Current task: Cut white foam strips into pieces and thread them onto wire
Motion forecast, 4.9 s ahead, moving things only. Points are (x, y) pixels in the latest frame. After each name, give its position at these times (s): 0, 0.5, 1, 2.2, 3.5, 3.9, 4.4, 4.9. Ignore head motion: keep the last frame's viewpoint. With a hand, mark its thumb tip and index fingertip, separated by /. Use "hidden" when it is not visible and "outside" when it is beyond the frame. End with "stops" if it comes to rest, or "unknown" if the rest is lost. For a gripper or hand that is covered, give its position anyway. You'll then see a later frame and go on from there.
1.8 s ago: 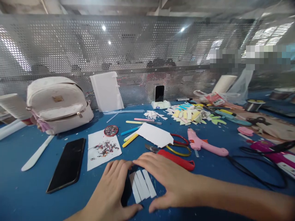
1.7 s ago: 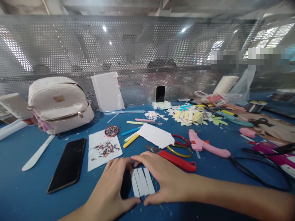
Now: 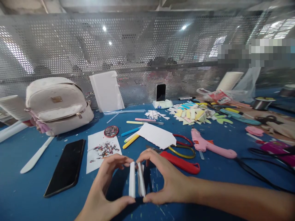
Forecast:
white foam strip: (132, 180) (139, 186) (143, 188) (140, 185) (127, 175) stops
white foam strip: (134, 180) (141, 186) (146, 189) (144, 188) (143, 184) (142, 183) (136, 178) (134, 176)
white foam strip: (140, 179) (151, 186) (152, 189) (149, 186) (150, 185) (149, 184) (145, 181) (144, 180)
white foam strip: (142, 180) (159, 183) (159, 183) (159, 183) (159, 183) (158, 185) (155, 175) (153, 178)
left hand: (134, 196)/(123, 158) (143, 203)/(132, 164) (147, 206)/(134, 165) (143, 198)/(134, 164) (146, 203)/(141, 160) (140, 193)/(142, 153) (135, 183)/(134, 152) (135, 179)/(129, 148)
right hand: (142, 207)/(137, 166) (144, 195)/(144, 188) (145, 174)/(150, 183) (142, 156)/(149, 167) (146, 190)/(145, 168) (152, 199)/(147, 172) (140, 179)/(141, 173) (141, 173)/(143, 175)

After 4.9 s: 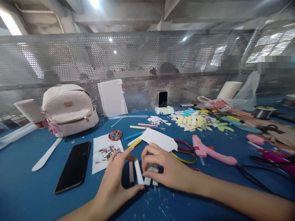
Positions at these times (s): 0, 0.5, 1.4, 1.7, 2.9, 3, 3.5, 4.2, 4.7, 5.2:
white foam strip: (148, 177) (145, 170) (139, 168) (139, 171) (146, 177) (146, 176) (146, 176) (136, 162) (133, 157) (137, 164)
white foam strip: (155, 175) (150, 177) (147, 175) (148, 179) (152, 186) (152, 186) (152, 186) (144, 162) (148, 139) (151, 158)
left hand: (138, 180)/(133, 150) (146, 184)/(142, 163) (137, 169)/(137, 172) (138, 171)/(140, 175) (144, 177)/(145, 176) (143, 176)/(144, 176) (141, 177)/(143, 179) (131, 164)/(134, 168) (129, 159)/(130, 167) (134, 165)/(135, 170)
right hand: (144, 174)/(146, 175) (141, 165)/(144, 167) (147, 170)/(148, 170) (147, 174)/(147, 173) (142, 169)/(146, 173) (144, 159)/(147, 163) (153, 112)/(153, 109) (135, 177)/(132, 163) (140, 145)/(141, 150) (139, 162)/(140, 164)

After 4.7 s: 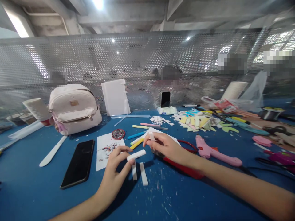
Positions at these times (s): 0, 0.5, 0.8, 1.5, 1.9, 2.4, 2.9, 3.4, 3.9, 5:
pink hot glue gun: (212, 152) (212, 152) (212, 152) (212, 152) (212, 152) (212, 152) (212, 152) (212, 152) (212, 152) (231, 144)
white foam strip: (136, 155) (140, 162) (140, 159) (146, 166) (150, 172) (145, 164) (139, 159) (148, 165) (151, 173) (151, 173)
white foam strip: (152, 138) (154, 157) (153, 147) (157, 138) (165, 119) (165, 114) (154, 148) (152, 156) (195, 159) (261, 153)
left hand: (133, 157)/(134, 164) (138, 163)/(139, 168) (137, 162)/(139, 165) (142, 168)/(142, 170) (145, 172)/(146, 175) (141, 166)/(144, 170) (138, 160)/(141, 168) (144, 178)/(140, 160) (142, 184)/(139, 161) (137, 174)/(139, 161)
right hand: (144, 144)/(145, 149) (142, 160)/(144, 162) (141, 155)/(144, 157) (143, 142)/(146, 146) (162, 119)/(160, 120) (163, 114)/(158, 116) (145, 153)/(143, 150) (152, 163)/(150, 162) (185, 160)/(182, 154) (244, 150)/(233, 149)

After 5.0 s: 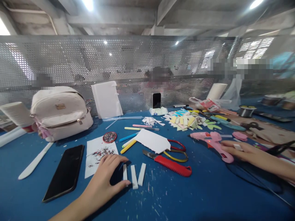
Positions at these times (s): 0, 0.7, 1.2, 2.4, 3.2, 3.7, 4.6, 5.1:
white foam strip: (134, 177) (134, 177) (134, 177) (130, 175) (134, 183) stops
white foam strip: (238, 147) (237, 150) (205, 175) (146, 173) (150, 166) (147, 165) (137, 165) (137, 170)
left hand: (127, 177)/(129, 163) (127, 177)/(129, 163) (129, 182)/(130, 163) (127, 179)/(133, 156) (134, 187)/(138, 188) (127, 177)/(135, 181) (133, 163)/(135, 165) (134, 166)/(133, 174)
right hand: (224, 145)/(215, 145) (223, 148)/(222, 151) (194, 173)/(189, 174) (134, 189)/(135, 170) (141, 164)/(139, 167) (144, 166)/(137, 163) (139, 175)/(138, 165) (139, 174)/(141, 172)

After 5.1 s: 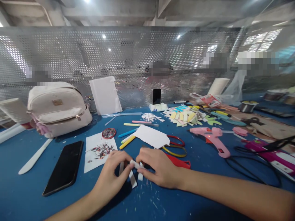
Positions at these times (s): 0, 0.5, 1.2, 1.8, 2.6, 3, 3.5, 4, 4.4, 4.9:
white foam strip: (136, 165) (135, 167) (147, 180) (147, 181) (141, 175) (143, 176) (144, 179) (144, 176) (141, 183) (132, 187)
left hand: (133, 161)/(132, 169) (133, 161)/(130, 170) (141, 169)/(137, 178) (145, 173)/(141, 176) (143, 172)/(135, 178) (141, 170)/(130, 177) (140, 165)/(130, 176) (140, 170)/(130, 179) (141, 177)/(131, 186) (137, 175)/(129, 187)
right hand: (137, 169)/(139, 167) (140, 167)/(146, 174) (140, 170)/(143, 174) (141, 169)/(148, 176) (140, 171)/(146, 178) (140, 162)/(150, 169) (139, 169)/(146, 175) (139, 167)/(149, 173) (145, 129)/(152, 138) (148, 109)/(148, 107)

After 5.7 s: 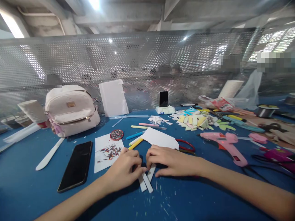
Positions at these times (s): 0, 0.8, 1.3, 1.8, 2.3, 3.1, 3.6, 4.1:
white foam strip: (142, 183) (142, 183) (140, 177) stops
white foam strip: (151, 173) (149, 188) (149, 179) (152, 174) (151, 180) (149, 169) (152, 167) (153, 172)
white foam strip: (147, 182) (146, 177) (145, 174) (145, 174) (145, 174) (145, 179) stops
left hand: (146, 166)/(137, 174) (143, 192)/(140, 162) (141, 191)/(141, 164) (146, 197)/(142, 160) (138, 198)/(141, 155) (142, 190)/(146, 157) stops
right hand: (154, 176)/(150, 171) (152, 186)/(145, 187) (154, 179)/(146, 179) (154, 178)/(147, 177) (155, 183)/(147, 181) (151, 172)/(147, 171) (156, 169)/(147, 167) (158, 173)/(152, 173)

